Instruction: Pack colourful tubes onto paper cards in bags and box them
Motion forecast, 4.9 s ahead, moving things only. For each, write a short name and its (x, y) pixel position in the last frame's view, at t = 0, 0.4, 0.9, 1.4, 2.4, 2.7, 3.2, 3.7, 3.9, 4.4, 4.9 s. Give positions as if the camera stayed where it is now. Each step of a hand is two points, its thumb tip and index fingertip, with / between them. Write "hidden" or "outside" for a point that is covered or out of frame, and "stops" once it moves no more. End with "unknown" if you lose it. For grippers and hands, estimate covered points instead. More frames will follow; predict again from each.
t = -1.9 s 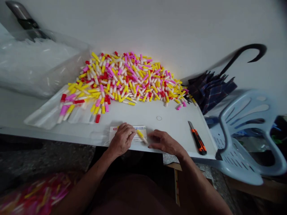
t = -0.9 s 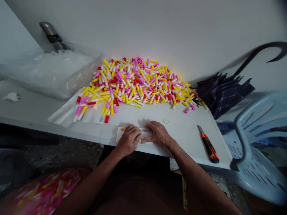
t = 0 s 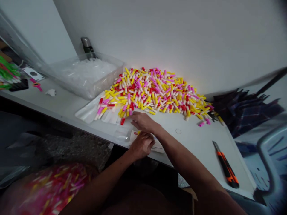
red-capped white tube: (123, 118) (131, 122) (153, 118) (166, 137) (157, 142) (154, 142) (154, 143) hidden hidden hidden hidden
pink-capped white tube: (130, 110) (130, 110) (130, 110) (130, 110) (130, 110) (130, 110) (130, 110) (130, 110) (130, 110) (130, 110) (157, 120)
right hand: (134, 122)/(127, 120) (133, 124)/(129, 124) (151, 121)/(148, 112) (171, 141)/(172, 140) (161, 148)/(158, 147) (160, 148)/(155, 146) (161, 150)/(154, 142) (158, 148)/(152, 141) (158, 148)/(152, 141) (142, 114)/(142, 118) (157, 119)/(157, 121)

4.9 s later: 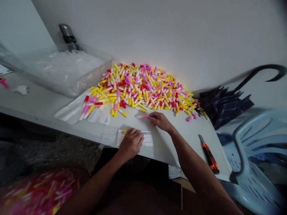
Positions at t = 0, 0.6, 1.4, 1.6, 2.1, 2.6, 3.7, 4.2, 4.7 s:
white printed paper card: (135, 138) (135, 138) (136, 138) (136, 136) (135, 138) (137, 140) (145, 137) (146, 136) (148, 137)
small clear bag of tubes: (124, 138) (125, 138) (127, 139) (128, 140) (127, 140) (128, 141) (134, 137) stops
pink-capped white tube: (147, 117) (161, 119) (148, 137) (147, 136) (146, 139) (145, 142) (150, 138) stops
left hand: (143, 138)/(144, 139) (143, 137)/(144, 138) (143, 137)/(144, 138) (144, 136)/(144, 138) (143, 136)/(144, 138) (144, 138)/(144, 140) (147, 134)/(149, 135) stops
right hand: (148, 116)/(147, 118) (161, 120)/(162, 119) (152, 142)/(150, 141) (150, 141)/(148, 141) (151, 143)/(145, 140) (148, 148)/(143, 140) (151, 149)/(147, 134) (153, 133)/(150, 133) (155, 130)/(158, 133)

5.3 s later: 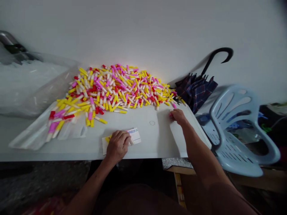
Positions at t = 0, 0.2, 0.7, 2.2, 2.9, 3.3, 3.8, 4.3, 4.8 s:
white printed paper card: (123, 140) (123, 140) (123, 140) (123, 140) (129, 138) (126, 143) (134, 144) (159, 126) (160, 126)
small clear bag of tubes: (114, 143) (114, 143) (114, 143) (114, 145) (121, 139) (123, 144) (119, 164) (118, 160) (128, 152)
red-capped white tube: hidden hidden hidden hidden (127, 137) (129, 143) (123, 159) (122, 153) (131, 147)
pink-capped white tube: (130, 140) (130, 140) (130, 140) (129, 144) (131, 137) (133, 142) (126, 156) (124, 148) (133, 143)
pink-capped white tube: (172, 114) (167, 119) (141, 133) (132, 141) (135, 136) (137, 140) (131, 152) (130, 143) (136, 138)
left hand: (129, 137)/(130, 137) (129, 137)/(130, 137) (129, 137)/(130, 137) (129, 139)/(130, 142) (132, 135)/(131, 130) (137, 138)/(130, 140) (131, 148)/(128, 151) (129, 141)/(127, 143) (137, 135)/(134, 138)
right hand: (169, 112)/(170, 110) (167, 119)/(167, 112) (145, 134)/(146, 134) (135, 145)/(130, 139) (136, 139)/(134, 138) (136, 136)/(135, 141) (137, 137)/(138, 144) (163, 117)/(168, 115) (145, 134)/(144, 137)

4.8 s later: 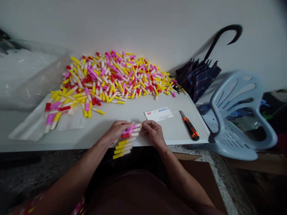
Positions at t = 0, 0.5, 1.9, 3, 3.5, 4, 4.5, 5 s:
small clear bag of tubes: (126, 140) (122, 143) (211, 199) (226, 187) (174, 165) (164, 144) (153, 137) (144, 133)
red-capped white tube: (129, 135) (126, 140) hidden hidden hidden (166, 141) (156, 134) (147, 130)
pink-capped white tube: (131, 131) (128, 136) hidden hidden (180, 157) (170, 139) (159, 131) (150, 127)
pink-capped white tube: (134, 127) (130, 132) hidden hidden (183, 154) (174, 136) (162, 128) (153, 124)
left hand: (135, 124)/(132, 127) (136, 123)/(133, 127) (163, 131)/(159, 129) (201, 163)/(194, 145) (187, 164)/(181, 157) (155, 148)/(155, 147) (151, 143)/(149, 139) (139, 133)/(141, 132)
right hand: (142, 123)/(142, 125) (136, 129)/(139, 133) (228, 198)/(221, 207) (260, 205)/(245, 204) (203, 151)/(190, 151) (187, 134)/(177, 138) (171, 123)/(163, 126) (157, 119)/(151, 126)

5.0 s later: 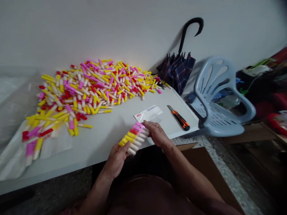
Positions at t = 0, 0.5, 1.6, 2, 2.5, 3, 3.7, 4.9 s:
small clear bag of tubes: (135, 137) (131, 139) (134, 132) (134, 133) (129, 139) (129, 136) (127, 138) (129, 153)
red-capped white tube: (137, 134) (132, 136) (135, 129) (136, 130) (129, 134) (130, 132) (129, 133) (127, 148)
pink-capped white tube: (139, 130) (133, 132) (136, 125) (137, 126) (130, 131) (132, 127) (131, 129) (125, 143)
pink-capped white tube: (142, 127) (134, 128) (138, 122) (139, 122) (130, 126) (133, 122) (133, 125) (125, 139)
left hand: (128, 140)/(132, 137) (127, 137)/(128, 136) (124, 143)/(125, 149) (125, 145)/(125, 153) (132, 136)/(131, 130) (127, 142)/(128, 133) (122, 141)/(123, 139) (122, 134)/(123, 131)
right hand: (144, 121)/(141, 128) (138, 122)/(134, 126) (143, 117)/(141, 121) (143, 118)/(141, 122) (135, 121)/(131, 124) (139, 118)/(134, 124) (136, 122)/(132, 125) (127, 134)/(123, 135)

